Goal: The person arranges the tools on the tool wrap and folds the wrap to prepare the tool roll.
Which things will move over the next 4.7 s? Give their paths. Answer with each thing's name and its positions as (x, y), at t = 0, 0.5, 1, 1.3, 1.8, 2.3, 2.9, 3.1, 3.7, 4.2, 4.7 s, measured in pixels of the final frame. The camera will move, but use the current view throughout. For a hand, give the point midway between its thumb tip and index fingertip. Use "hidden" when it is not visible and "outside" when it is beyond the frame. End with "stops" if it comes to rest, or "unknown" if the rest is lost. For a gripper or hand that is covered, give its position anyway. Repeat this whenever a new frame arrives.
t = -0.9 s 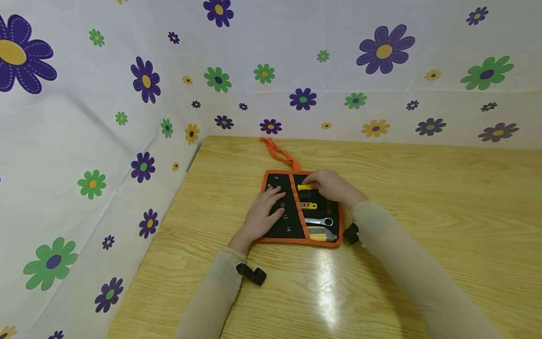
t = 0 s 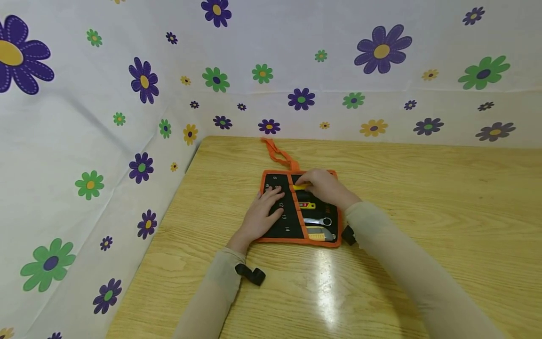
black and orange tool wrap: (299, 207) (299, 207) (299, 207) (299, 205) (300, 199) (300, 198) (300, 194) stops
right hand: (300, 187) (302, 192) (305, 237) (305, 229) (309, 213) (308, 209) (309, 206) (313, 200) stops

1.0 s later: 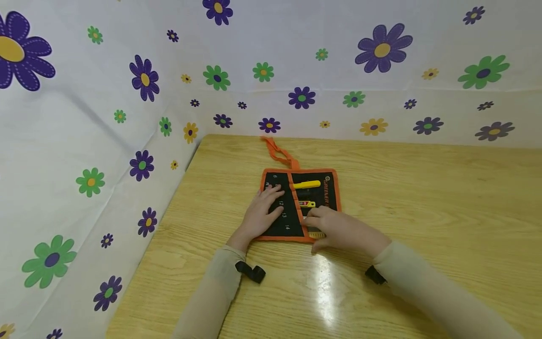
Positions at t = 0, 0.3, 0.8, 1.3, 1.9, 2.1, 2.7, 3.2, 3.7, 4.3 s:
black and orange tool wrap: (299, 205) (299, 204) (300, 198) (300, 196) (300, 193) (300, 190) (300, 191) (299, 188) (300, 189) (299, 195)
left hand: (285, 198) (285, 197) (272, 191) (281, 200) (280, 196) (278, 193) (275, 189) (273, 186) (275, 190) (279, 190)
right hand: (305, 235) (305, 227) (309, 211) (308, 208) (310, 204) (313, 199) (309, 195) (311, 191) (313, 195) (320, 191)

